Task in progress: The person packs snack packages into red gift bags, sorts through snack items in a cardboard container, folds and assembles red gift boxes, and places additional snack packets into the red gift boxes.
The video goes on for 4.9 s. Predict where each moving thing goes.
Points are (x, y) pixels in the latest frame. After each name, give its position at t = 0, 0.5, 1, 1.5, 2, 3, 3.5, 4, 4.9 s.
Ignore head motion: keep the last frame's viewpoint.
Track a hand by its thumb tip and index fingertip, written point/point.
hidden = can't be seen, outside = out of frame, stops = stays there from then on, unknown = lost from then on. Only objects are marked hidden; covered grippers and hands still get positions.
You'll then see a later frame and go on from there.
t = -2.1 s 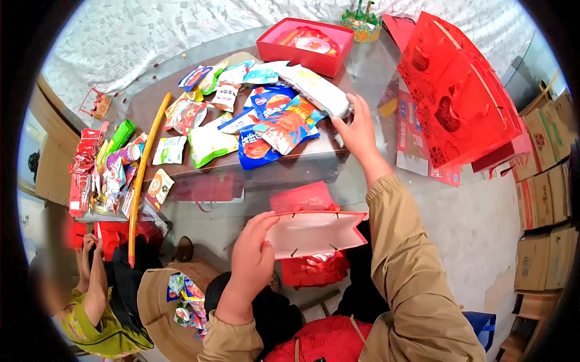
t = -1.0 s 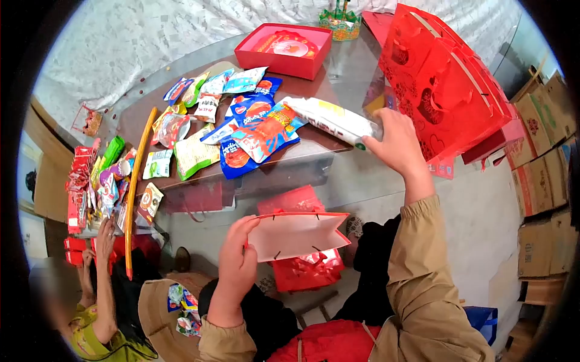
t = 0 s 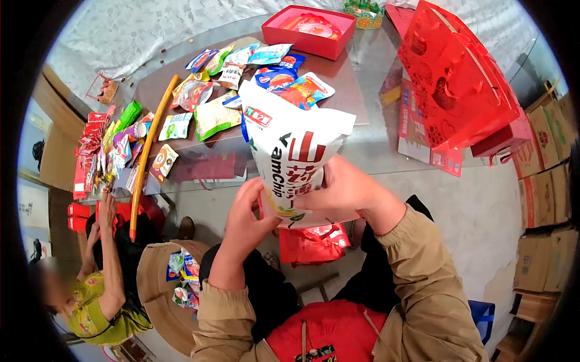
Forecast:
white yam chip bag: (292, 149) (262, 193) (284, 212) (286, 206) stops
orange and blue snack packet: (304, 91) (304, 91) (304, 91) (304, 91) (320, 85) (315, 192) stops
blue and white snack pouch: (276, 80) (276, 80) (276, 80) (276, 80) (276, 80) (276, 80) (285, 96) (288, 88) (306, 163)
red gift bag with white lining: (313, 217) (300, 223) (299, 205) (303, 197) (303, 200) (306, 196) (305, 197) (303, 198) (303, 202)
left hand: (275, 216)/(269, 181) (277, 222)/(271, 192) (272, 214)/(269, 185) (251, 213)/(264, 185) (252, 209)/(264, 182) stops
right hand: (296, 203)/(282, 154) (291, 218)/(275, 172) (307, 215)/(302, 209) (319, 137)/(310, 128) (306, 110)/(296, 85) (340, 143)/(336, 139) (318, 124)/(310, 117) (308, 114)/(302, 105) (346, 145)/(324, 140)

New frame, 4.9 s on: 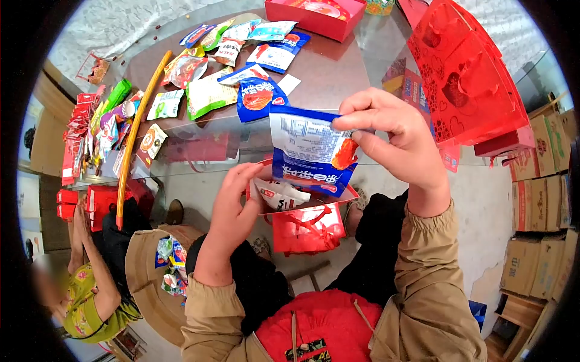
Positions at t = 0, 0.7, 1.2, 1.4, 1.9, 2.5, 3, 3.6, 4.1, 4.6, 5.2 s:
blue and white snack pouch: (312, 150) (320, 200) stops
white and brown snack packet: (227, 51) (227, 51) (227, 51) (227, 51) (227, 51) (227, 51) (227, 51) (227, 51) (229, 50) (264, 53) (309, 138)
red gift bag with white lining: (302, 191) (305, 186) (311, 196) (310, 199) stops
left hand: (250, 198)/(261, 167) (252, 199)/(263, 168) (263, 201)/(271, 177) (265, 202)/(272, 181) (269, 198)/(271, 175) (253, 179)/(246, 152) (237, 158)/(223, 143) (250, 105)/(227, 82) (249, 56)/(239, 65) (259, 38)/(263, 39) (345, 207)/(333, 185)
right hand: (362, 134)/(340, 126) (342, 142)/(337, 137) (328, 136)/(323, 127) (322, 140)/(317, 129) (321, 140)/(312, 132) (322, 135)/(312, 131) (318, 132)/(315, 127) (315, 128)/(315, 125) (315, 127)/(317, 125) (312, 101)/(302, 93) (342, 137)/(328, 114)

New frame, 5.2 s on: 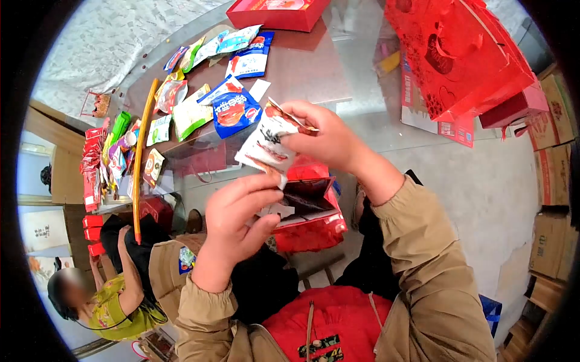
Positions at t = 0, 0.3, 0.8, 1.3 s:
white and brown snack packet: (272, 143) (301, 191) (305, 198) hidden
red gift bag with white lining: (304, 201) (279, 202) (284, 200) (280, 208)
left hand: (287, 216)/(276, 194) (289, 244)/(282, 232) (279, 245)/(278, 227) (254, 232)/(250, 223)
right hand: (284, 141)/(271, 120) (314, 199)/(300, 173) (311, 216)/(301, 196) (320, 210)/(318, 204)

